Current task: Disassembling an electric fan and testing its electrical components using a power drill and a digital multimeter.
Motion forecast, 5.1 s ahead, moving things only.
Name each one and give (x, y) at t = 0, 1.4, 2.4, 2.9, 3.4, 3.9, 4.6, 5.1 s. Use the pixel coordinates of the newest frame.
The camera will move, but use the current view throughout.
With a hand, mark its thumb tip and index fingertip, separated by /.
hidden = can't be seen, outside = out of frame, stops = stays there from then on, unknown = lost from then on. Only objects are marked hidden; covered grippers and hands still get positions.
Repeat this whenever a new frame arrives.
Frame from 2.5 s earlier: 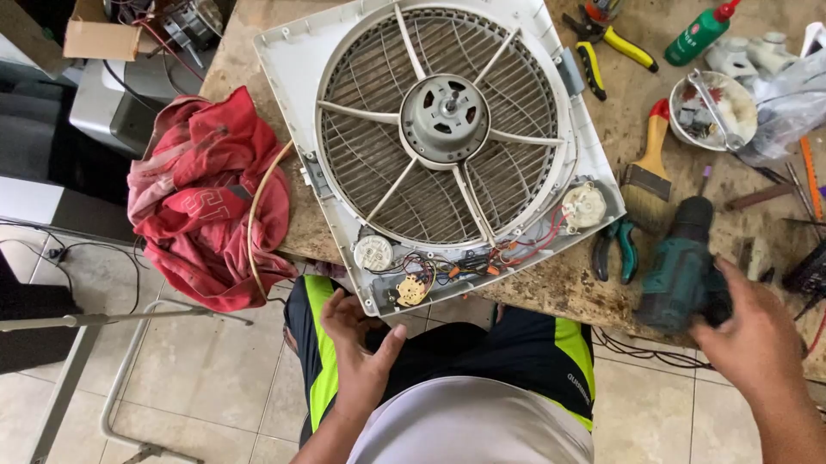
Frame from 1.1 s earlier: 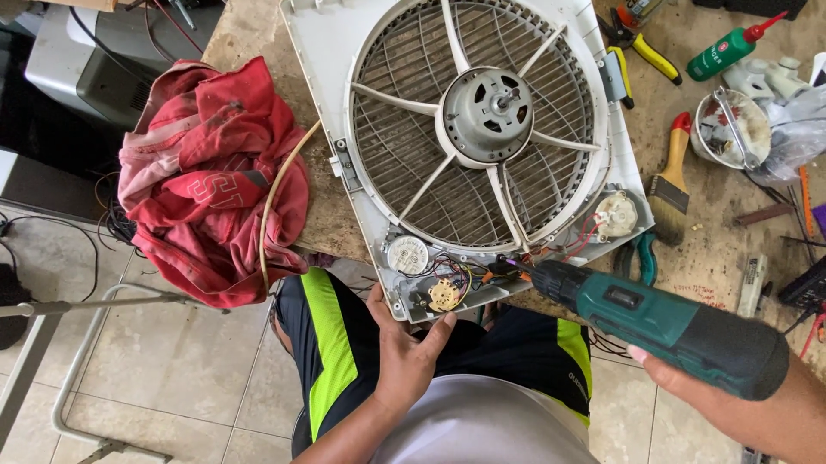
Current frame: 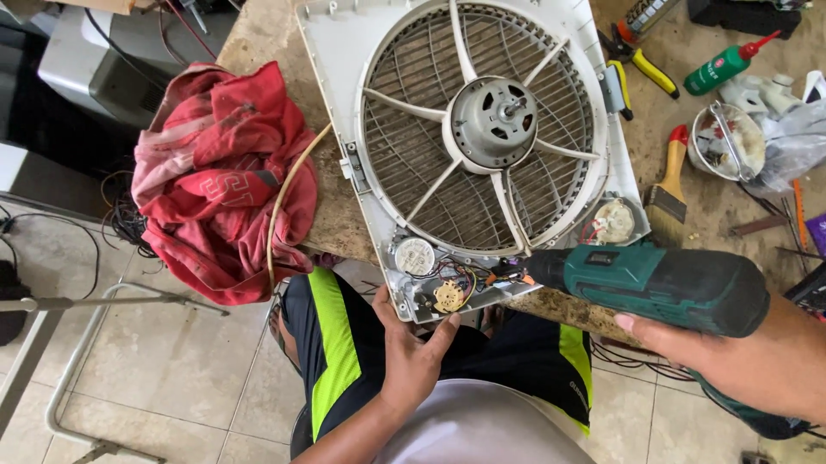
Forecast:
teal cordless drill: (658, 286) (788, 362) (721, 310) (728, 309) stops
wooden paintbrush with red tip: (670, 191) (670, 191) (665, 205) (677, 164) (797, 169) (817, 208) outside outside
green-handled pliers: (637, 259) (637, 259) (637, 259) (648, 250) (781, 287) outside stops
black digital multimeter with leads: (812, 289) (812, 289) (812, 289) (812, 289) (812, 289) outside outside outside
utility knife with yellow end: (746, 291) (746, 291) (746, 291) (746, 291) (746, 291) (746, 291) (746, 291) (767, 309)
left hand: (453, 317)/(400, 282) (658, 210)/(662, 207) (700, 194)/(671, 168) (690, 190)/(654, 171) (801, 194)/(766, 178) (820, 267)/(802, 220) outside/(809, 223) (782, 217)/(772, 217)
right hand: (622, 323)/(595, 266) (755, 377)/(736, 364) (718, 344)/(751, 296) (637, 273)/(671, 235) (754, 305)/(808, 301) outside outside (783, 323)/(787, 317)

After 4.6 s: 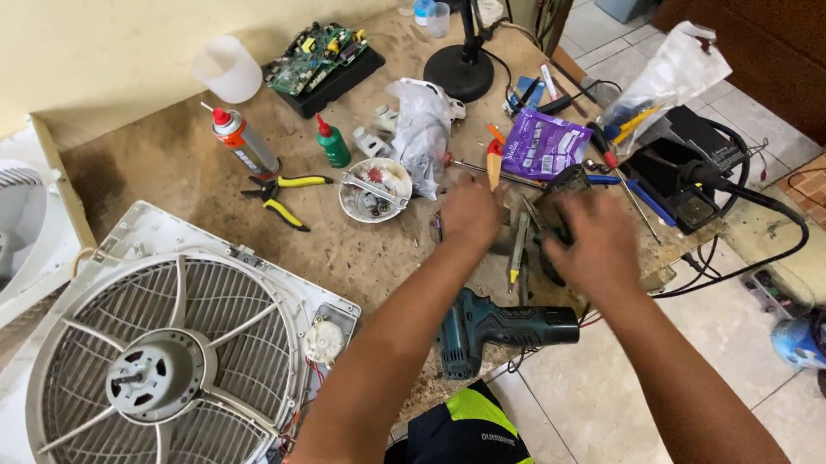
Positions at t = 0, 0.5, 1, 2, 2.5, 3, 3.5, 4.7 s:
white fan housing with motor and grille: (165, 374) (165, 374) (165, 374) (170, 375) (148, 392) (133, 403) stops
wooden paintbrush with red tip: (494, 174) (505, 191) (505, 191) hidden hidden hidden hidden hidden
left hand: (502, 189)/(483, 183) (474, 186)/(472, 188) (430, 199)/(425, 188) outside outside outside outside outside
right hand: (545, 241)/(558, 194) (533, 268)/(530, 262) (473, 285)/(464, 262) (269, 463)/(273, 451) outside/(270, 448) outside outside/(268, 463) outside

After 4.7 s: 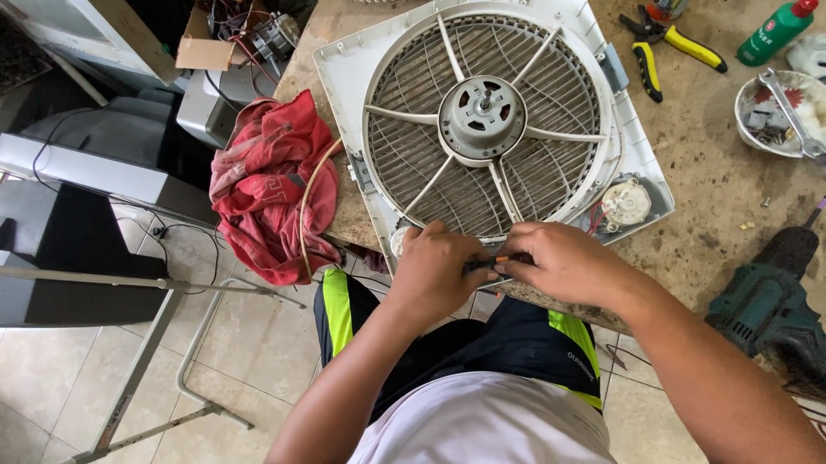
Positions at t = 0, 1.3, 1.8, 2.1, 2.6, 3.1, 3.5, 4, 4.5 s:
left hand: (484, 276)/(485, 261) (473, 276)/(477, 254) (468, 274)/(486, 233) (465, 272)/(478, 236) (465, 277)/(477, 239) (465, 276)/(477, 221) (471, 287)/(484, 229) (479, 268)/(484, 248) (474, 237)/(479, 229)
right hand: (503, 266)/(504, 267) (506, 253)/(506, 269) (509, 255)/(506, 266) (507, 253)/(506, 265) (505, 259)/(504, 267) (504, 259)/(503, 265) (506, 255)/(508, 265) (514, 252)/(516, 259) (505, 240)/(511, 250)

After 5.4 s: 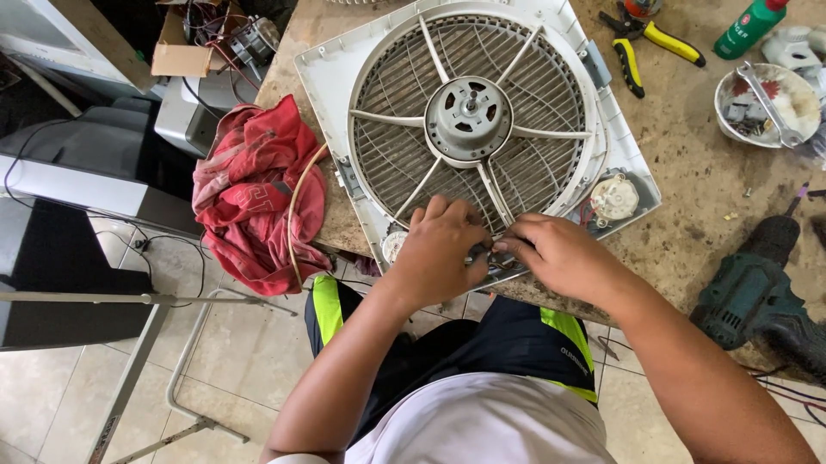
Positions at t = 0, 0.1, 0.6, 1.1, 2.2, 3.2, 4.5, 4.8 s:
left hand: (482, 263)/(482, 249) (489, 272)/(484, 250) (494, 262)/(491, 255) (495, 262)/(489, 253) (488, 277)/(486, 235) (468, 251)/(460, 197) (481, 243)/(464, 211) (475, 242)/(464, 201)
right hand: (501, 238)/(508, 253) (505, 239)/(510, 251) (507, 253)/(511, 260) (509, 259)/(508, 240) (596, 282)/(593, 267) (471, 244)/(479, 245) (469, 233)/(474, 232) (490, 220)/(482, 220)

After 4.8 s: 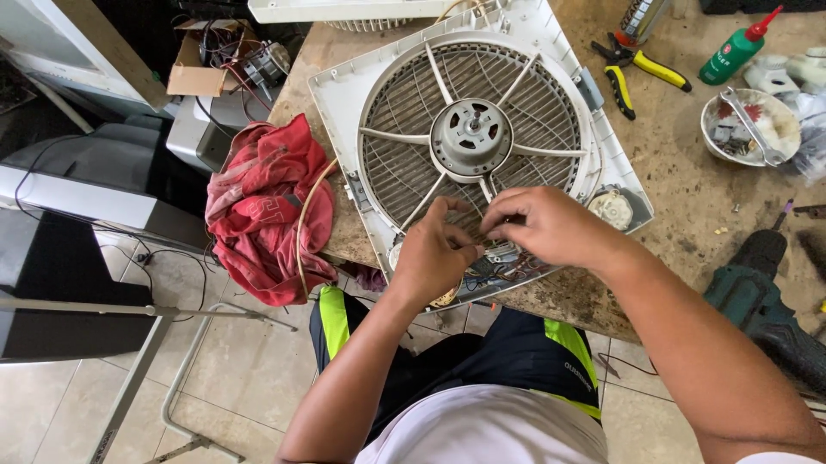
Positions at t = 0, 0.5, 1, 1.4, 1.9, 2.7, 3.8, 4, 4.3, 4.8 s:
small black capacitor: (483, 267) (487, 261) (492, 255) (495, 251) (510, 243) (514, 227) (706, 186) (698, 191) (678, 200) (670, 157)
left hand: (479, 250)/(468, 211) (483, 250)/(482, 217) (477, 239)/(474, 212) (474, 245)/(469, 203) (476, 263)/(479, 236) (510, 269)/(495, 212) (383, 250)/(368, 237) (386, 237)/(368, 224) (374, 224)/(357, 212) (374, 228)/(359, 208)
right hand: (494, 229)/(486, 228) (631, 281)/(631, 272) (590, 270)/(592, 246) (496, 271)/(501, 252) (529, 246)/(518, 231) (527, 240)/(519, 227) (714, 204)/(712, 189) (709, 211)/(702, 192) (681, 223)/(683, 203) (672, 175)/(662, 179)

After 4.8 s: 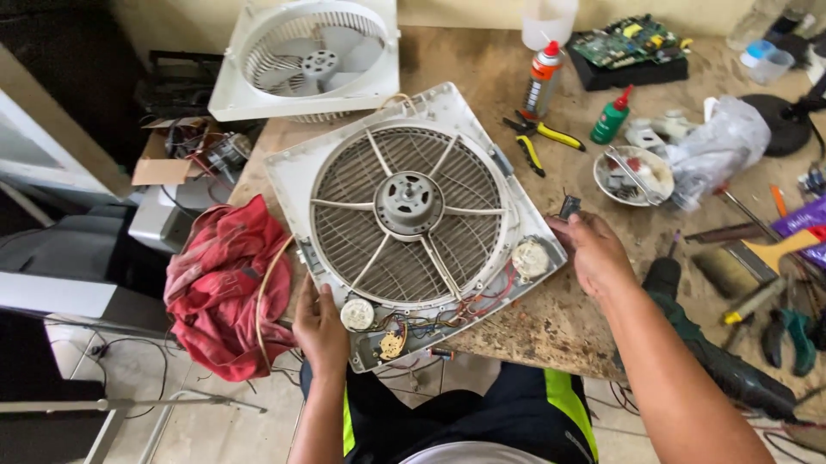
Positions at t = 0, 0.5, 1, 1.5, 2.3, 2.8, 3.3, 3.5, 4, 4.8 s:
white fan housing with motor and grille: (409, 217) (388, 206) stops
teal cordless drill: (684, 329) (684, 329) (684, 329) (684, 329) (666, 335) (745, 361) stops
black digital multimeter with leads: outside outside outside outside outside (740, 325) (610, 252) stops
small black capacitor: (569, 206) (537, 209) (569, 256) (556, 273) stops
left hand: (325, 291)/(311, 274) (293, 261)/(284, 245) (265, 261)/(256, 262) (518, 315)/(522, 297) (671, 387)/(695, 339) (695, 375)/(703, 353) (557, 347)/(556, 336) (549, 337)/(554, 322) (597, 235)/(627, 211) (626, 401)/(620, 406)
right hand: (574, 220)/(568, 224) (541, 216)/(537, 217) (572, 265)/(570, 254) (755, 302)/(747, 279) outside (735, 331)/(784, 281) (578, 258)/(633, 235) (600, 274)/(651, 248) (617, 266)/(618, 262) (630, 420)/(656, 407)

